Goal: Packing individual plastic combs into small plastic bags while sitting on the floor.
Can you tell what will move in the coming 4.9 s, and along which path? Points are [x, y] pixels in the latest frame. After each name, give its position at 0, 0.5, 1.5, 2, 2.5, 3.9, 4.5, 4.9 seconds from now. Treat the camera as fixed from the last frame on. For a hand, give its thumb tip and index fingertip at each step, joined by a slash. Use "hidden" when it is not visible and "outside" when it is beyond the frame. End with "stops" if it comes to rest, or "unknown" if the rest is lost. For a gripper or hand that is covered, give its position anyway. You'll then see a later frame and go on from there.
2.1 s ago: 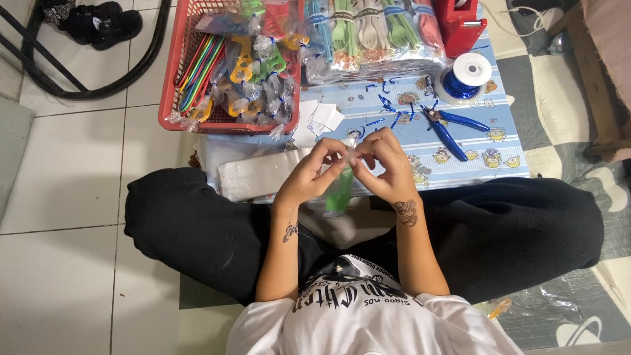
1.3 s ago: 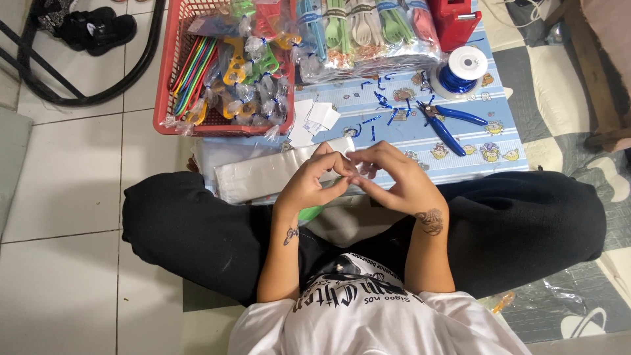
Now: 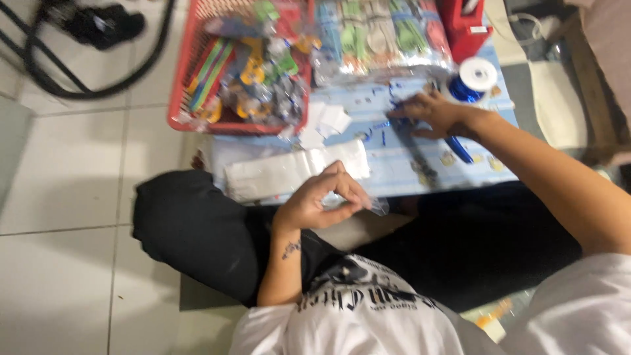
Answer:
green comb in clear plastic bag: hidden hidden [346, 207] [343, 204] [344, 194] [347, 191] [353, 190] [353, 190]
bunch of blue twist tie pieces: [386, 115] [394, 122] [396, 126] [394, 127] stops
left hand: [362, 208]/[354, 208] [366, 196]/[359, 197] [367, 191]/[363, 188] [367, 188]/[363, 185] [353, 175]/[348, 171] [357, 177]/[352, 174] [359, 177]/[356, 173] [362, 177]/[358, 175]
right hand: [409, 132]/[390, 112] [411, 132]/[410, 128] [411, 135]/[409, 129] [417, 123]/[413, 118] [425, 122]/[420, 119] [390, 119]/[381, 115] [441, 99]/[415, 87] [431, 121]/[416, 112]

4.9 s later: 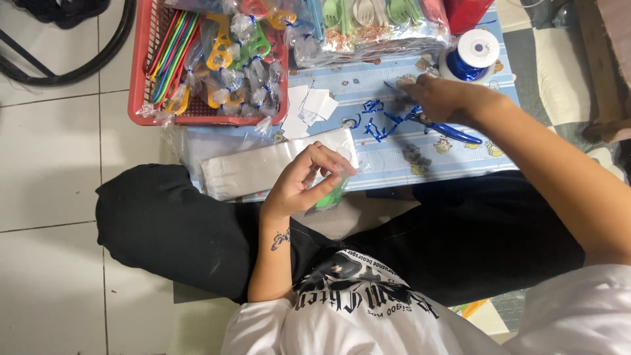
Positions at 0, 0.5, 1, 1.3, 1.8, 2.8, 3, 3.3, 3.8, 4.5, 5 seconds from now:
green comb in clear plastic bag: [331, 194] [328, 194] [328, 194] [328, 194] [327, 194] [326, 195] [327, 195] [326, 195] [325, 196] [318, 202] [321, 201]
blue-handled cutting pliers: [443, 125] [444, 126] [445, 120] [443, 120] [445, 98] [446, 103] [458, 97] [467, 114] [459, 114] [437, 116] [437, 116]
left hand: [341, 179]/[336, 177] [335, 180]/[330, 176] [334, 178]/[330, 174] [334, 178]/[330, 174] [333, 180]/[327, 177] [334, 180]/[329, 175] [335, 180]/[329, 175] [335, 179]/[329, 177] [334, 179]/[330, 176] [332, 195]/[327, 158] [331, 191]/[334, 189]
right hand: [422, 103]/[407, 93] [442, 136]/[434, 103] [438, 131]/[432, 90] [427, 123]/[409, 86] [449, 112]/[425, 82] [442, 118]/[425, 90] [457, 116]/[446, 84] [453, 119]/[447, 87] [424, 118]/[422, 102] [392, 147]/[389, 127] [339, 171]/[338, 172]

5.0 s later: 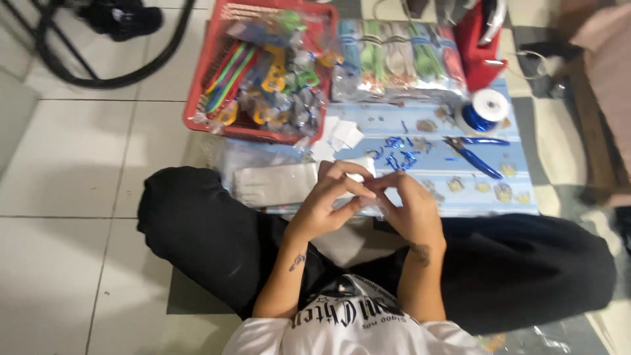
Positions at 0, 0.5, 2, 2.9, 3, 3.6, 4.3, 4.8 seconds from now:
green comb in clear plastic bag: [356, 208] [356, 209] [351, 204] [352, 209] [352, 208] [307, 211] [348, 210] [356, 206]
left hand: [368, 200]/[372, 198] [371, 195]/[373, 195] [366, 199]/[374, 183] [376, 211]/[377, 204] [378, 211]/[375, 202] [361, 202]/[369, 205] [334, 198]/[338, 175] [367, 199]/[372, 192]
right hand: [372, 186]/[372, 186] [382, 208]/[382, 200] [378, 200]/[379, 201] [382, 208]/[385, 204] [382, 207]/[384, 203] [376, 195]/[377, 198] [387, 196]/[391, 197] [378, 199]/[384, 201]

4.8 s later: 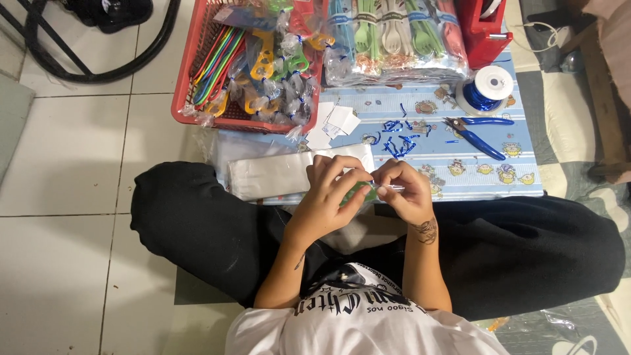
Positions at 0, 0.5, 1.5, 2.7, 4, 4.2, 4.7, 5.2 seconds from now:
green comb in clear plastic bag: [353, 195] [359, 194] [297, 204] [331, 192] stops
left hand: [364, 188]/[369, 181] [378, 198]/[375, 181] [361, 189]/[372, 178] [367, 190]/[374, 172] stops
right hand: [377, 187]/[383, 189] [380, 184]/[385, 186] [373, 178]/[367, 175] [377, 179]/[372, 173] [380, 180]/[376, 182] [381, 181]/[377, 183] [381, 178]/[375, 177] [383, 178]/[381, 175]

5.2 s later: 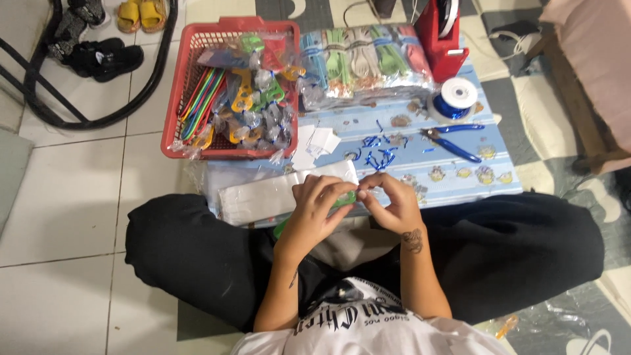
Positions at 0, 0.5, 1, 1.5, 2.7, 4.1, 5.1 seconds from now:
green comb in clear plastic bag: [318, 210] [318, 211] [318, 210] [336, 206] [361, 246] [302, 229] [302, 228]
left hand: [350, 206]/[357, 188] [350, 204]/[359, 187] [349, 205]/[358, 184] [354, 205]/[357, 190] [375, 202]/[374, 186] [373, 214]/[375, 213] [373, 214]/[376, 216]
right hand: [362, 191]/[360, 189] [364, 190]/[359, 187] [364, 190]/[361, 185] [365, 193]/[360, 189] [393, 192]/[394, 184] [384, 210]/[383, 203] [386, 213]/[383, 206]

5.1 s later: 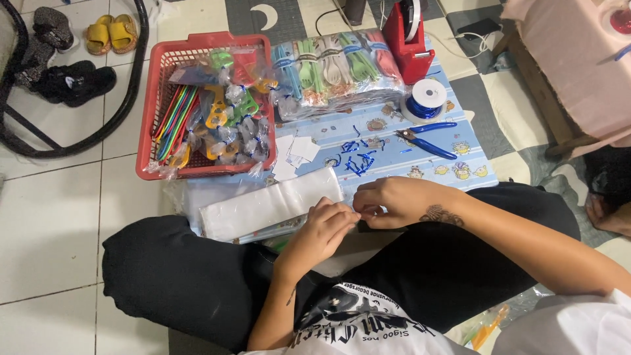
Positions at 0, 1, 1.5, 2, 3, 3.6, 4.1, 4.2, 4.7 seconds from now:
green comb in clear plastic bag: [284, 245] [277, 241] [279, 240] [279, 241] [281, 247] [326, 211] [368, 177] [378, 165] [401, 147]
blue metallic twist tie: hidden [346, 206] [346, 207] hidden hidden hidden [426, 142] [438, 129] hidden
left hand: [353, 224]/[356, 226] [343, 221]/[348, 221] [344, 219]/[349, 218] [340, 223]/[351, 220] [344, 238]/[355, 234] [352, 249]/[357, 250] [355, 240]/[325, 203] [351, 227]/[323, 199] [354, 216]/[334, 190]
right hand: [365, 222]/[363, 215] [353, 210]/[354, 218] [352, 207]/[350, 213] [351, 210]/[351, 210] [355, 224]/[347, 227] [364, 239]/[360, 239] [431, 147]/[424, 157] [444, 133]/[438, 143] [477, 107]/[471, 117]

